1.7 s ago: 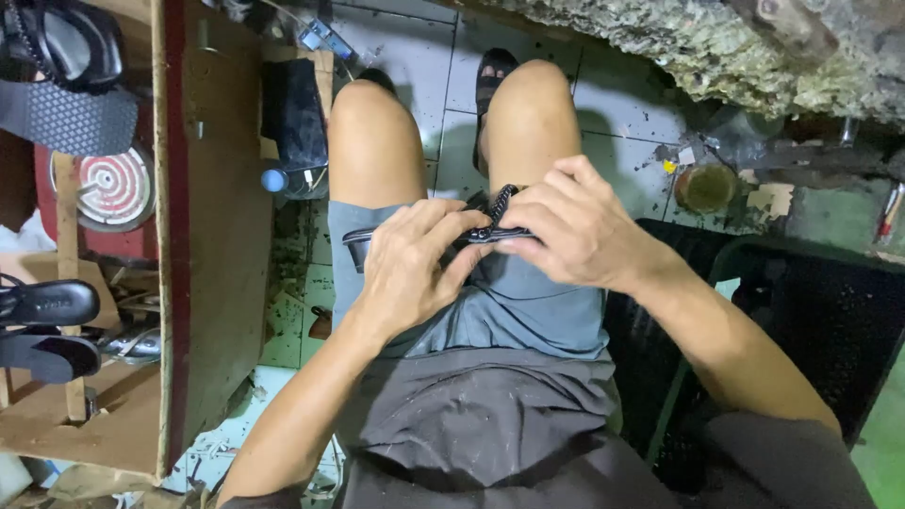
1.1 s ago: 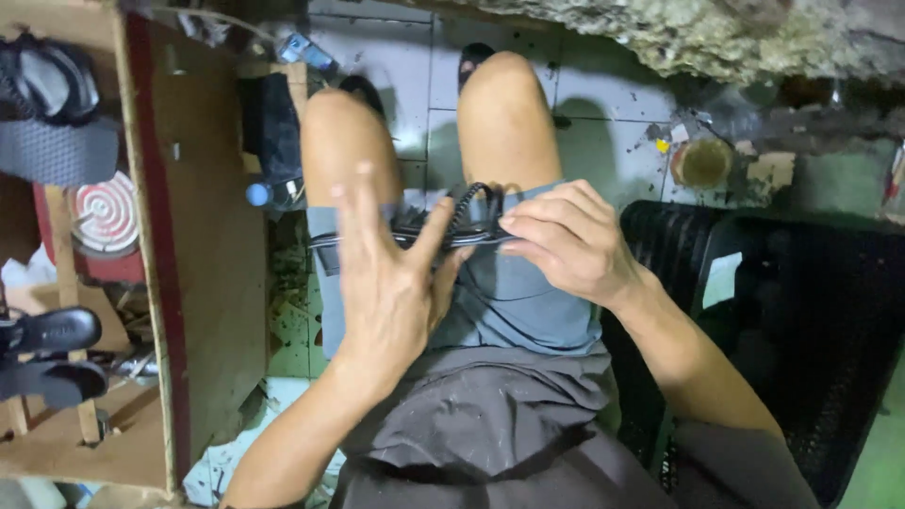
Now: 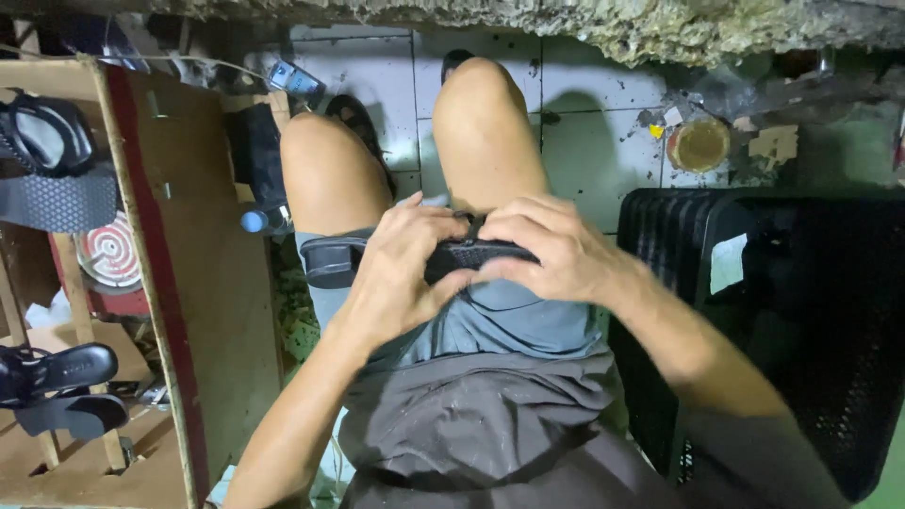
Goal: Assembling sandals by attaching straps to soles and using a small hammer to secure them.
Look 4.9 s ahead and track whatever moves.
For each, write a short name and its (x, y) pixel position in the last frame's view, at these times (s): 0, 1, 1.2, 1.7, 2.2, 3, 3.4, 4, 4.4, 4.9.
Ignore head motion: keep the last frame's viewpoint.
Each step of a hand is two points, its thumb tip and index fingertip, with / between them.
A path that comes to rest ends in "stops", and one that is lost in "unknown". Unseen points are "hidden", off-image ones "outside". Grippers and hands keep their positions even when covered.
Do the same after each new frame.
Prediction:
black strappy heeled sandal: (460, 254) (442, 282) (430, 293) (389, 309) (336, 331) (365, 308) (365, 284) (365, 296) (384, 294) (360, 316)
left hand: (475, 271)/(464, 231) (456, 294)/(400, 238) (445, 300)/(382, 243) (407, 326)/(392, 301) (333, 358)/(320, 336) (324, 312)/(310, 292) (321, 305)/(289, 287) (340, 313)/(301, 297) (355, 316)/(312, 299) (358, 337)/(311, 327)
right hand: (479, 256)/(479, 239) (442, 337)/(450, 323) (419, 344)/(425, 334) (369, 371)/(375, 365) (289, 389)/(305, 373) (287, 356)/(267, 305) (324, 322)/(339, 286) (343, 333)/(337, 295) (361, 331)/(349, 312) (321, 356)/(332, 332)

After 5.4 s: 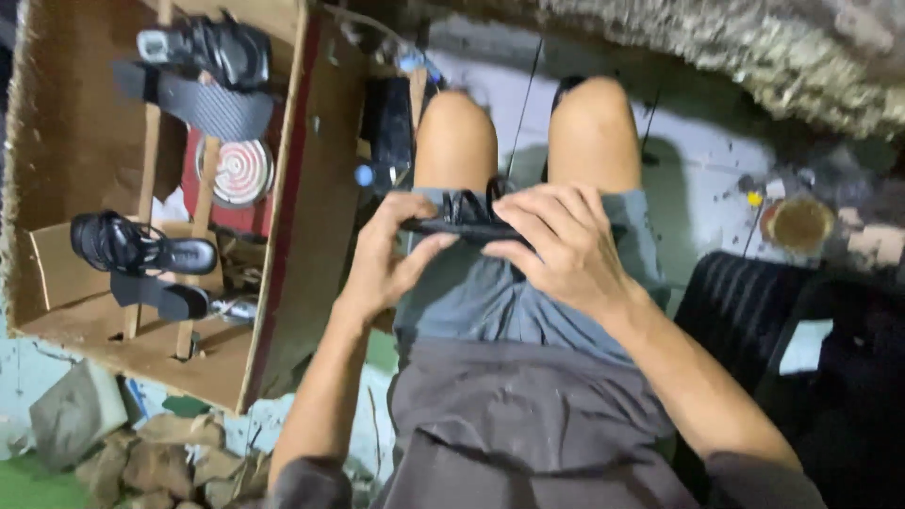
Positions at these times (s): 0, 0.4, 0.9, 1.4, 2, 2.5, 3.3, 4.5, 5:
black strappy heeled sandal: (488, 223) (499, 219) (495, 212) (509, 201) (514, 199) (518, 205) (506, 220) (523, 219) (524, 221)
left hand: (451, 240)/(426, 214) (455, 236)/(439, 216) (461, 226)/(460, 186) (491, 216)/(498, 179) (494, 207)/(498, 196) (495, 218)/(498, 212) (478, 249)/(474, 229) (511, 240)/(510, 225) (535, 231)/(525, 215)
right hand: (486, 245)/(495, 207) (470, 224)/(467, 216) (486, 240)/(495, 197) (492, 211)/(506, 195) (496, 211)/(506, 183) (502, 216)/(509, 215) (486, 246)/(507, 236) (531, 256)/(549, 216) (538, 256)/(552, 218)

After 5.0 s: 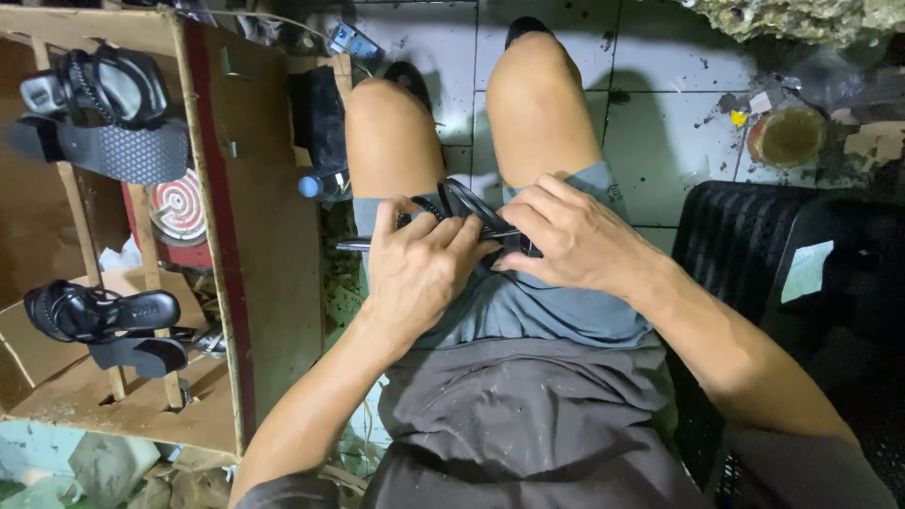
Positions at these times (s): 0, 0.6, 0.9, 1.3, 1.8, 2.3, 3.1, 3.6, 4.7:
black strappy heeled sandal: (474, 226) (471, 210) (463, 211) (464, 224) (455, 226) (456, 223) (450, 229) (469, 222) (401, 200)
left hand: (487, 236)/(473, 221) (493, 216)/(473, 191) (509, 215)/(505, 190) (508, 227)/(502, 219) (474, 237)/(494, 202) (477, 235)/(498, 195) (455, 254)/(444, 237) (491, 240)/(483, 216) (375, 217)/(434, 212)
right hand: (496, 260)/(504, 217) (495, 236)/(505, 192) (505, 224)/(515, 198) (505, 262)/(511, 216) (508, 230)/(511, 228) (503, 232)/(507, 222) (462, 247)/(486, 242) (528, 260)/(531, 200) (477, 282)/(477, 253)

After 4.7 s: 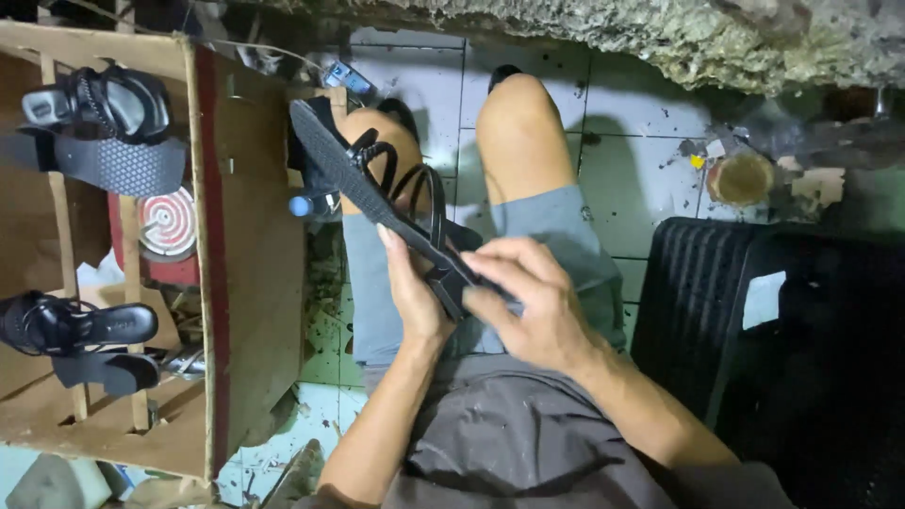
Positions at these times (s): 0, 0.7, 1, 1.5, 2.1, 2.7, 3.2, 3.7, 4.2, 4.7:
black strappy heeled sandal: (396, 212) (431, 196) (463, 189) (463, 178) (444, 168) (413, 239) (411, 158) (528, 320) (465, 278) (480, 283)
small wooden-handled hammer: (775, 13) (775, 13) (775, 13) (775, 13) (775, 13) (775, 13) (775, 13) (775, 13) outside (747, 84)
left hand: (371, 229)/(425, 227) (409, 171)/(432, 174) (457, 164)/(460, 179) (445, 153)/(463, 165) (433, 198)/(422, 166) (408, 226)/(394, 180) (432, 193)/(406, 167) (401, 214)/(437, 176) (433, 216)/(426, 182) (450, 161)/(478, 186)
right hand: (465, 287)/(466, 260) (472, 233)/(460, 226) (481, 184)/(468, 196) (486, 189)/(486, 187) (472, 224)/(484, 226) (477, 233)/(489, 228) (440, 279)/(470, 197) (502, 178)/(469, 175) outside (666, 76)/outside

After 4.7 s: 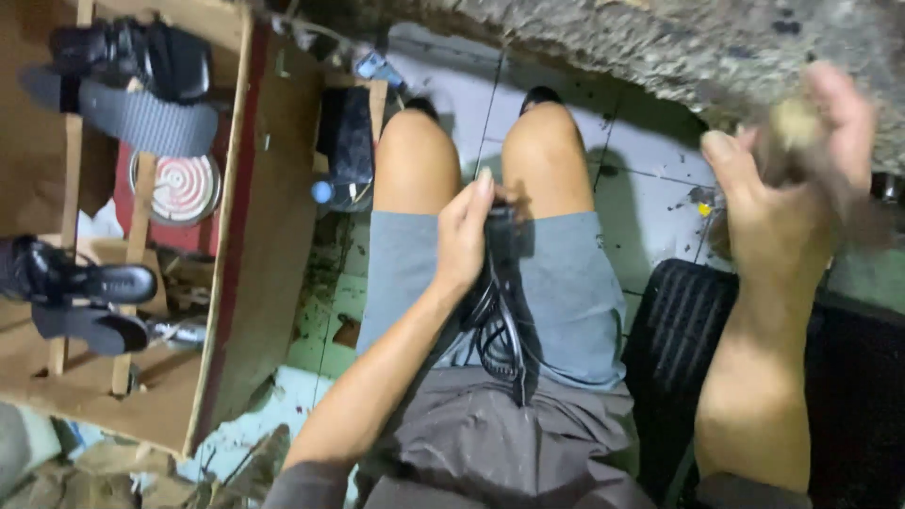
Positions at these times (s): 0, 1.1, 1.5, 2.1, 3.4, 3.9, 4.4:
black strappy heeled sandal: (502, 304) (501, 311) (469, 262) (490, 269) (481, 277) (491, 264) (499, 264)
small wooden-handled hammer: (806, 156) (610, 293) (685, 296) (589, 357) (578, 362) (576, 335) (617, 352)
left hand: (487, 180)/(509, 207) (516, 193)/(523, 205) (405, 311)/(424, 297) (485, 306)/(505, 290) (482, 316)/(505, 292) (489, 305)/(504, 283) (503, 278)/(506, 275)
right hand: (717, 131)/(808, 73) (549, 279)/(552, 280) (632, 257)/(647, 252) (529, 333)/(530, 329) (525, 349)/(524, 335) (530, 329)/(531, 322) (541, 321)/(548, 315)

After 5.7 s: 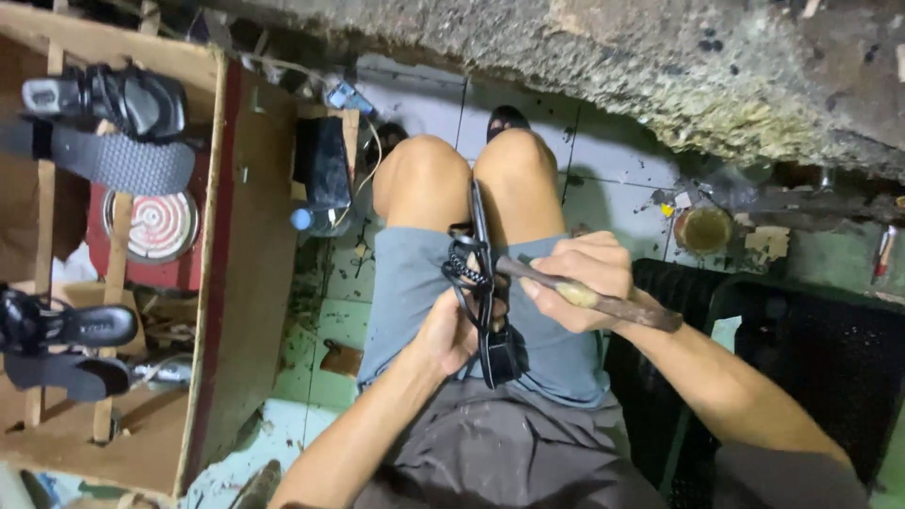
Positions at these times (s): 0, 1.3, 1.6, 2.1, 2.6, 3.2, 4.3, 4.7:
black strappy heeled sandal: (481, 280) (493, 314) (497, 312) (500, 309) (500, 312) (496, 306) (476, 242) (484, 243)
small wooden-handled hammer: (584, 294) (600, 307) (597, 293) (594, 290) (598, 248) (601, 230) (580, 314) (592, 311)
left hand: (481, 273)/(501, 287) (493, 291)/(505, 226) (502, 288)/(509, 232) (502, 270)/(508, 227) (507, 246)/(517, 223) (488, 261)/(499, 224) (490, 311)/(495, 294) (501, 302)/(500, 281)
right hand: (528, 278)/(531, 276) (549, 291)/(547, 275) (539, 286)/(536, 273) (546, 265)/(546, 257) (545, 231)/(547, 227) (549, 214)/(552, 214) (532, 293)/(533, 297) (549, 284)/(549, 283)

